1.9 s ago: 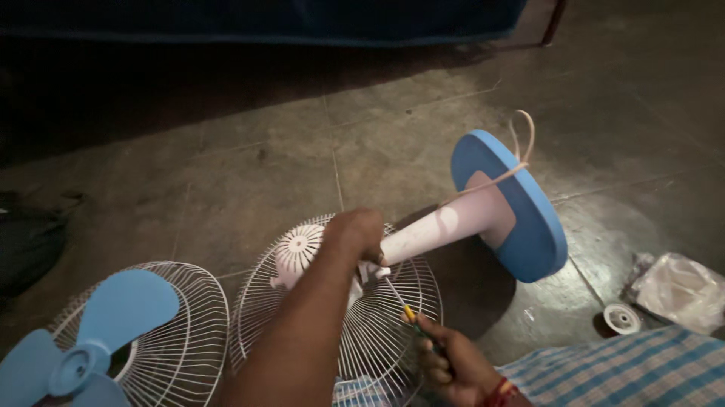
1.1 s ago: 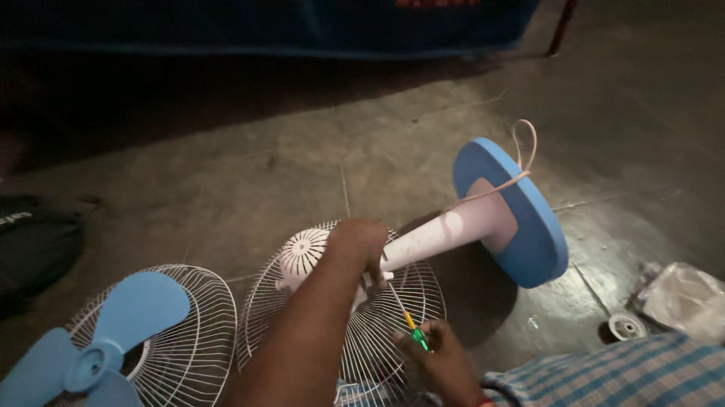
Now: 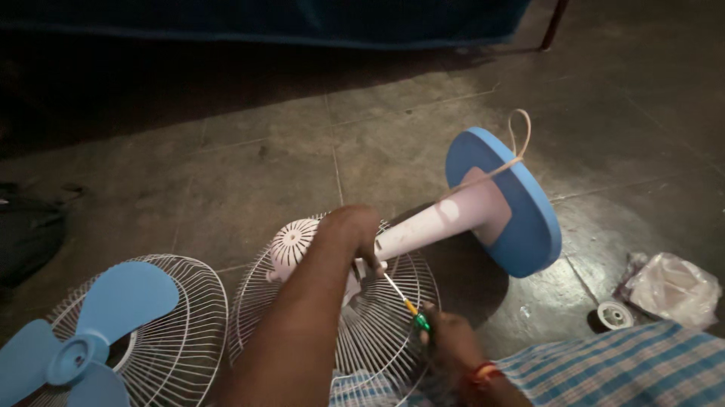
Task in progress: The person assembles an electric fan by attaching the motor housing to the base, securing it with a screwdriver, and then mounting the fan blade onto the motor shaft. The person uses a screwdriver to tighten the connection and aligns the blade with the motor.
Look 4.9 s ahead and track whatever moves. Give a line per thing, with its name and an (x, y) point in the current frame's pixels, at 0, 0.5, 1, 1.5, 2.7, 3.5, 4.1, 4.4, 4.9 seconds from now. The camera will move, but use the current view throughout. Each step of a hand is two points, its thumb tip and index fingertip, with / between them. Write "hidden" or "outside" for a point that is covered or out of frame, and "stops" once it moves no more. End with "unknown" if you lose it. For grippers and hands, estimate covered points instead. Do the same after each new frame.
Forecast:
left hand: (375, 275)/(366, 252) (376, 277)/(368, 251) (379, 276)/(368, 250) (381, 273)/(368, 250) (380, 276)/(364, 249) (380, 274)/(374, 250) (382, 270)/(367, 246) (383, 261)/(372, 238) (387, 263)/(375, 240)
right hand: (432, 303)/(424, 335) (414, 331)/(420, 320) (409, 321)/(420, 313) (411, 314)/(401, 325) (407, 321)/(405, 324) (409, 309)/(397, 319) (422, 331)/(419, 308) (407, 315)/(407, 300) (410, 308)/(398, 317)

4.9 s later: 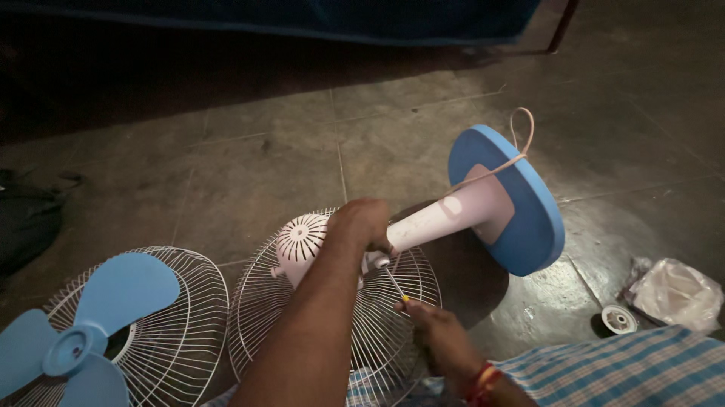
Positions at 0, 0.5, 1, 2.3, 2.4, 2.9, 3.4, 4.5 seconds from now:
white table fan body with blue base and rear grille: (387, 242) (387, 240) (388, 239) (383, 231) (387, 232) (372, 252) (375, 243) (377, 239)
green and yellow screwdriver: (411, 308) (417, 307) (413, 307) (404, 300) (408, 302) (508, 293) (527, 295) (538, 321)
left hand: (392, 259)/(380, 235) (391, 258)/(375, 235) (388, 255)/(373, 230) (388, 250)/(373, 228) (387, 251)/(372, 230) (333, 247)/(276, 227) (347, 266)/(268, 236) (351, 262)/(317, 235)
right hand: (414, 305)/(400, 314) (419, 309)/(422, 296) (409, 306)/(409, 297) (407, 292)/(398, 311) (405, 294)/(399, 311) (515, 298)/(516, 286) (527, 299)/(536, 292) (407, 245)/(407, 223)

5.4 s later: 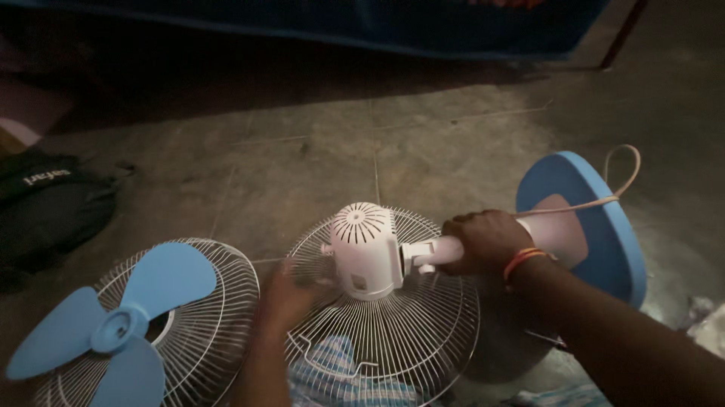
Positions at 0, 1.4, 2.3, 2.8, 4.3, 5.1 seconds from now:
white table fan body with blue base and rear grille: (424, 253) (428, 211) (430, 212) (440, 228) (431, 243) (431, 223)
left hand: (329, 281)/(298, 264) (247, 296)/(248, 274) (252, 289)/(243, 264) (240, 293)/(219, 289) (254, 220)/(253, 213) (279, 291)/(277, 290)
right hand: (440, 271)/(447, 237) (601, 237)/(601, 253) (621, 239)/(614, 241) (693, 247)/(684, 216) (621, 203)/(607, 191) (608, 202)/(608, 189)

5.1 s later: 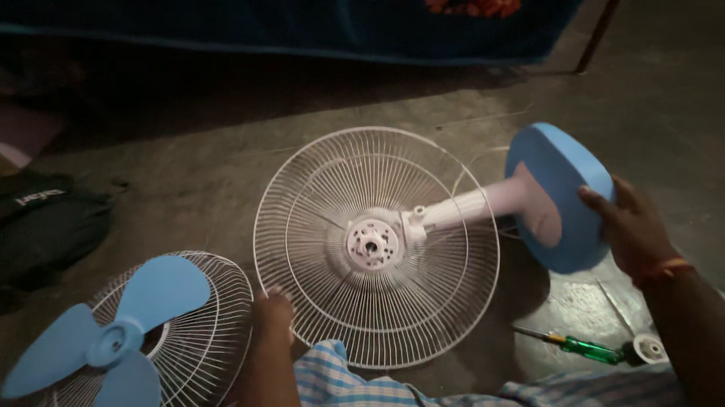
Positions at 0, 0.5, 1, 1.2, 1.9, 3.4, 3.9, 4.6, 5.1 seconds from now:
blue three-blade fan propeller: (114, 344) (114, 344) (114, 344) (114, 344) (114, 344) (109, 344) (125, 339) (285, 213) (422, 268)
small metal nut: hidden hidden hidden hidden hidden hidden hidden (308, 221) (427, 279)
left hand: (281, 290)/(278, 290) (302, 309)/(306, 317) (320, 295)/(280, 314) (345, 287)/(288, 280) (386, 288)/(361, 267) (169, 379)/(109, 401) (167, 378)/outside (302, 265)/(293, 283) (400, 310)/(376, 309)
right hand: (584, 192)/(586, 180) (585, 173)/(599, 151) (506, 230)/(549, 196) (424, 281)/(458, 233) (402, 315)/(411, 278) (412, 311)/(420, 284) (411, 308)/(420, 285) (437, 284)/(437, 274) (444, 291)/(442, 269)

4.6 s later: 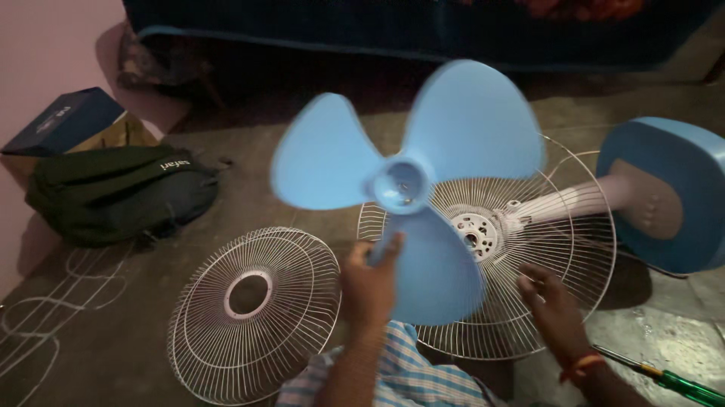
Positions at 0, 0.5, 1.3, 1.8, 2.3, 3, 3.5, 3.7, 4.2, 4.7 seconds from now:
blue three-blade fan propeller: (401, 185) (514, 258) (494, 275) (489, 266) (495, 275) (381, 241) (384, 239) (384, 237) (386, 238) (404, 236)
small metal nut: (407, 200) (512, 272) (491, 291) (490, 284) (494, 292) (517, 257) (468, 236) stops
left hand: (401, 238)/(385, 257) (483, 298)/(458, 294) (499, 301)/(477, 283) (478, 287)/(472, 285) (488, 289)/(473, 281) (370, 241)/(360, 240) (375, 242)/(370, 249) (376, 239)/(371, 243) (377, 240)/(370, 242) (394, 235)/(384, 236)
right hand: (523, 279)/(520, 271) (530, 286)/(525, 266) (510, 299)/(502, 289) (495, 296)/(498, 278) (497, 294)/(500, 295) (521, 261)/(520, 256) (471, 241)/(470, 235) (471, 241)/(470, 237) (466, 244)/(464, 236) (472, 240)/(467, 235)

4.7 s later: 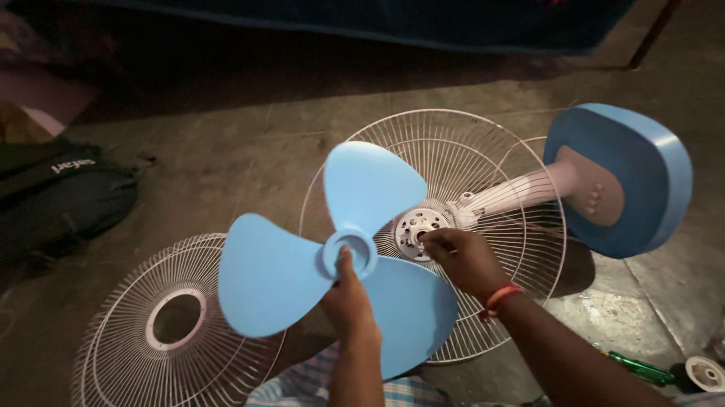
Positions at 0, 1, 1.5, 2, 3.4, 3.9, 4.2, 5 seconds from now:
blue three-blade fan propeller: (349, 254) (348, 257) (349, 257) (348, 258) (356, 260) (358, 262) (373, 264) (404, 261)
small metal nut: (423, 237) hidden hidden hidden hidden hidden hidden (580, 335)
left hand: (341, 248)/(331, 248) (344, 251)/(338, 251) (345, 253)/(337, 253) (345, 253)/(338, 252) (351, 252)/(342, 252) (351, 252)/(332, 253) (371, 265)/(350, 261) (408, 278)/(392, 267)
right hand: (426, 247)/(421, 241) (414, 252)/(419, 242) (417, 261)/(414, 236) (427, 272)/(424, 242) (420, 261)/(413, 259) (469, 264)/(465, 253) (626, 238)/(625, 240) (620, 250)/(627, 255)

